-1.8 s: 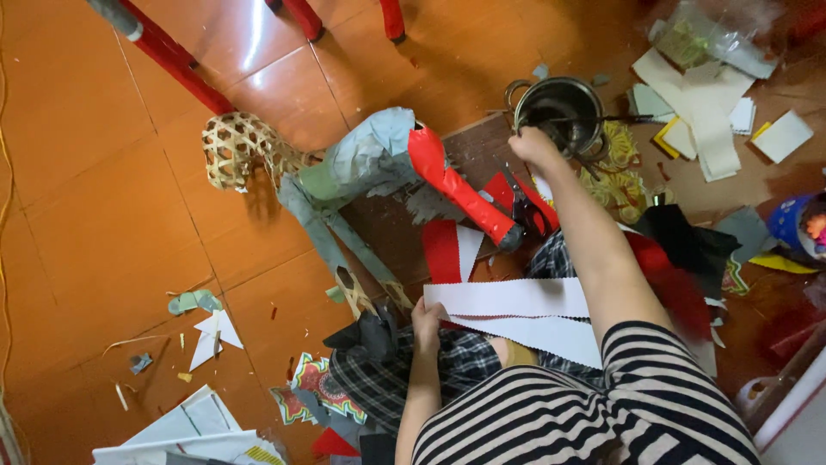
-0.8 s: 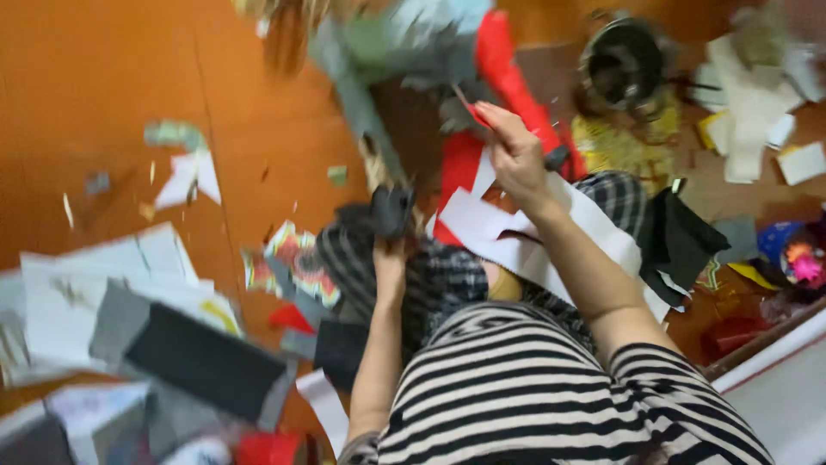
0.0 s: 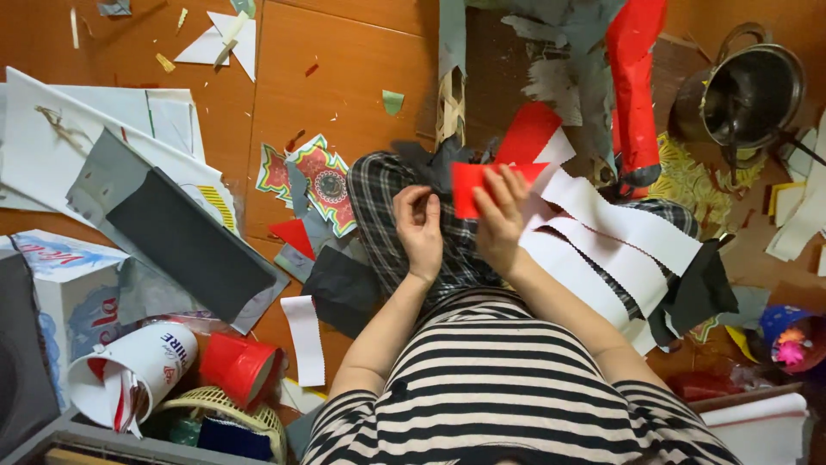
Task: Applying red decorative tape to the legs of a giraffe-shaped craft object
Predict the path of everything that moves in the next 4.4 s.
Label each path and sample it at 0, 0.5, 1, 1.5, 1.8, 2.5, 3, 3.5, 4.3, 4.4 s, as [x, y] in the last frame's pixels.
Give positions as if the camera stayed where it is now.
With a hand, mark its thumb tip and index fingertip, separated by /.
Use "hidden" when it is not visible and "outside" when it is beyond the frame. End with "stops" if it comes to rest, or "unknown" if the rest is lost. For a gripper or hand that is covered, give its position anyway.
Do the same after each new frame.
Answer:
paper-covered bamboo giraffe figure: [529, 26] [529, 26] [529, 26] [529, 26] [529, 26] [530, 49] [524, 22] [536, 19] [539, 1] outside
red paper strip with white back: [510, 183] [472, 163] [489, 154] [508, 154] [511, 155] [487, 165] [495, 162] [524, 165] [430, 148] [434, 148]
left hand: [432, 194]/[427, 190] [436, 168]/[431, 164] [425, 165]/[422, 161] [434, 167]/[410, 154] [471, 164]/[439, 148] [478, 167]/[451, 155] [480, 172]/[449, 150] [445, 141]/[460, 140] [403, 159]/[398, 162] [431, 162]/[434, 177]
right hand: [478, 199]/[471, 185] [451, 191]/[441, 151] [483, 170]/[487, 172] [471, 167]/[479, 172] [468, 170]/[475, 172] [458, 189]/[456, 214] [488, 182]/[472, 204] [446, 133]/[475, 117] [441, 123]/[444, 119] [441, 121]/[442, 121]

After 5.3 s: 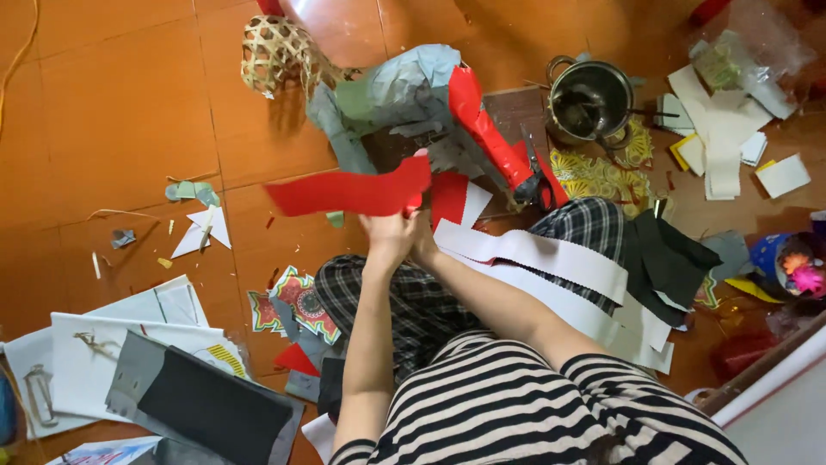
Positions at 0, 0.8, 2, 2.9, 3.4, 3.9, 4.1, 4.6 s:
paper-covered bamboo giraffe figure: [394, 90] [388, 102] [375, 124] [384, 105] [390, 94] [379, 95] [378, 104] [377, 112]
red paper strip with white back: [355, 194] [415, 210] [389, 185] [386, 203] [336, 207] [384, 161] [363, 185] [355, 227]
left hand: [434, 208]/[400, 188] [398, 233]/[378, 225] [389, 209]/[372, 168] [385, 233]/[357, 218] [334, 195]/[286, 186] [363, 195]/[334, 192] [370, 208]/[338, 201] [374, 226]/[327, 206]
right hand: [376, 231]/[388, 206] [432, 204]/[434, 218] [364, 231]/[378, 219] [339, 221]/[361, 225] [344, 210]/[353, 191] [367, 190]/[372, 205] [368, 199]/[375, 216] [340, 197]/[357, 199]

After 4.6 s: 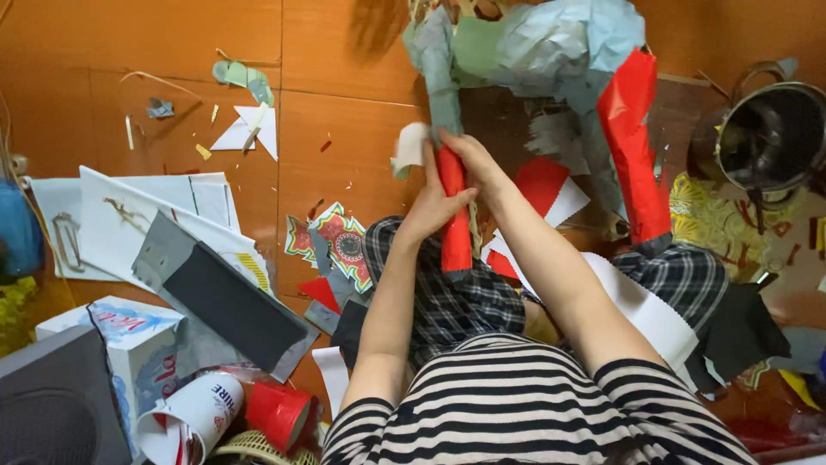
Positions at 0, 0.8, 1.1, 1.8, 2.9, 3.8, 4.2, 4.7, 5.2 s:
paper-covered bamboo giraffe figure: [529, 52] [540, 35] [551, 23] [545, 24] [525, 27] [517, 37] [512, 33] [525, 27] [515, 25]
red paper strip with white back: [445, 174] [471, 109] [458, 177] [444, 168] [442, 160] [453, 169] [442, 164] [448, 128] [442, 184]
dark glue stick applicator: [756, 200] [756, 200] [756, 200] [756, 200] [763, 176] [434, 142] [424, 135] [433, 138] [783, 150]
left hand: [477, 188]/[430, 142] [476, 114]/[437, 92] [479, 113]/[451, 89] [435, 83]/[435, 85] [433, 74]/[432, 85] [420, 93]/[432, 78] [415, 92]/[416, 71] [406, 78]/[416, 60] [456, 95]/[433, 67]
right hand: [440, 133]/[452, 139] [479, 108]/[482, 116] [451, 105]/[455, 109] [486, 99]/[512, 54] [727, 193]/[720, 190] [483, 187]/[467, 158] [466, 175]/[453, 141] [460, 167]/[452, 145] [734, 169]/[738, 154]

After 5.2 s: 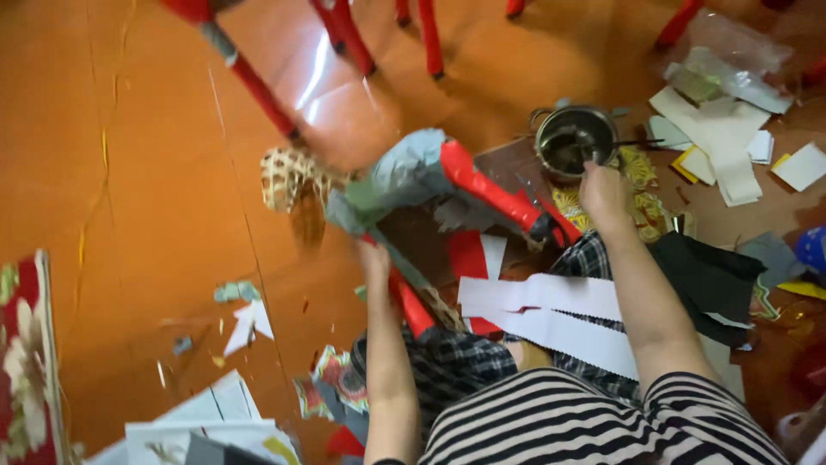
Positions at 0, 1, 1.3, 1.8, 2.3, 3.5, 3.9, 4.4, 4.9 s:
paper-covered bamboo giraffe figure: [394, 178] [403, 174] [403, 179] [324, 145] [233, 191] [314, 226] [308, 222] [306, 210] [306, 210]
red paper strip with white back: [407, 300] [400, 281] [403, 290] [370, 243] hidden [400, 266] [396, 261] stops
dark glue stick applicator: [587, 152] [553, 185] stops
black paper sheet: [703, 278] [703, 278] [703, 278] [703, 278] [703, 278] [658, 282] [654, 267] [654, 247] [677, 257]
black rectangular paper sheet: hidden hidden hidden hidden hidden hidden hidden [656, 238] [683, 244]
left hand: [381, 235]/[357, 227] [358, 218]/[383, 216] [384, 223]/[371, 230] [339, 292]/[377, 285] [374, 272]/[351, 252] [406, 307]/[408, 299] [398, 307]/[398, 299] [312, 360]/[308, 353] [305, 364]/[308, 359]
right hand: [586, 178]/[582, 168] [421, 289]/[422, 276] [395, 323]/[400, 288] [403, 271]/[387, 250] [465, 302]/[452, 288] [631, 266]/[644, 253] [658, 267]/[662, 266] [673, 222]/[679, 232] [713, 227]/[709, 253]

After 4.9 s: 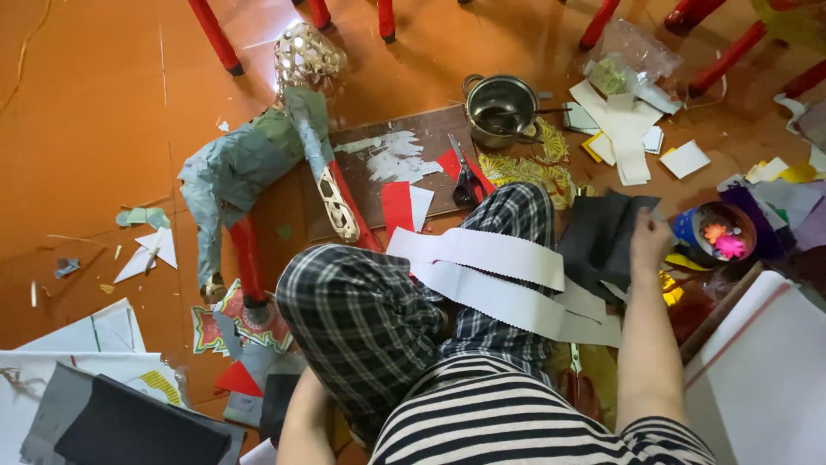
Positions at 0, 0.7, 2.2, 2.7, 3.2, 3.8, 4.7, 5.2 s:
paper-covered bamboo giraffe figure: [252, 155] [252, 155] [252, 155] [252, 155] [252, 231] [266, 255] [256, 258] [261, 225]
red paper strip with white back: [354, 213] [354, 213] hidden hidden hidden hidden hidden [361, 240]
red paper strip with white back: [480, 249] [480, 249] [480, 249] [480, 249] [480, 249] [480, 249] [480, 249] [507, 279]
black paper sheet: [613, 232] [556, 172] [386, 294] [362, 277] [368, 285] [392, 285] [382, 305] [379, 303]
black rectangular paper sheet: [619, 220] [643, 128] hidden hidden hidden hidden hidden [658, 158]
left hand: [245, 327]/[248, 322] [251, 349]/[253, 346] [355, 313]/[375, 305] [369, 300]/[368, 290] [364, 262]/[354, 264] [385, 272]/[366, 263] [385, 279]/[377, 274] [375, 274]/[374, 282]
right hand: [647, 205]/[640, 229] [539, 177]/[548, 164] [400, 267]/[387, 233] [366, 263]/[372, 258] [361, 265]/[359, 253] [431, 315]/[420, 310] [383, 283]/[369, 276] [461, 284]/[456, 274]

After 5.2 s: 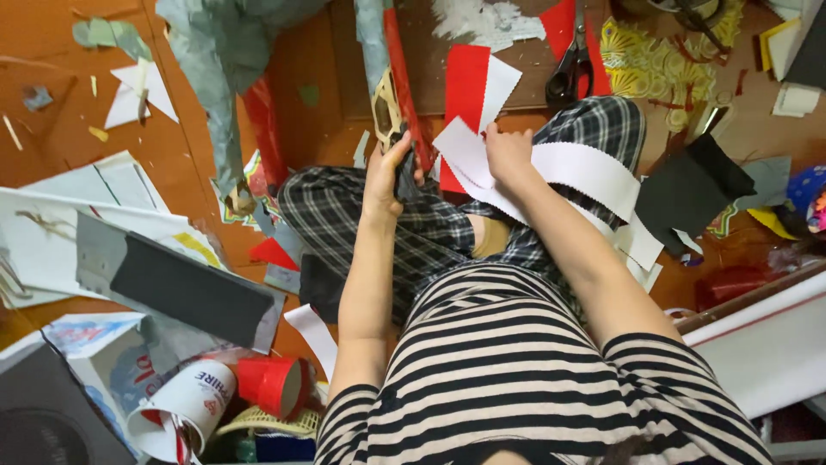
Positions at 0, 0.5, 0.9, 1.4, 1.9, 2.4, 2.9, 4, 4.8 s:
paper-covered bamboo giraffe figure: [245, 26] outside outside outside outside outside outside outside outside
red paper strip with white back: [403, 90] [407, 90] [409, 93] [412, 94] [411, 92] [411, 89] [407, 93] [410, 77] [417, 48]
red paper strip with white back: [555, 161] [559, 183] [560, 182] [570, 146] [572, 166] [575, 163] [550, 137] [615, 51] [557, 129]
red paper strip with white back: hidden [565, 186] [583, 194] [603, 164] [596, 181] [599, 177] [561, 174] [635, 170] [635, 170]
left hand: [407, 134]/[401, 142] [408, 132]/[401, 135] [406, 127]/[400, 133] [409, 131]/[406, 141] [408, 131]/[406, 139] [412, 131]/[405, 139] [409, 139]/[403, 143] [403, 123]/[400, 134] [404, 107]/[411, 114]
right hand: [497, 151]/[494, 136] [501, 182]/[510, 167] [508, 154]/[513, 155] [541, 110]/[551, 115] [540, 148]/[552, 145] [544, 139]/[554, 144] [556, 126]/[545, 115] outside [443, 148]/[433, 119]

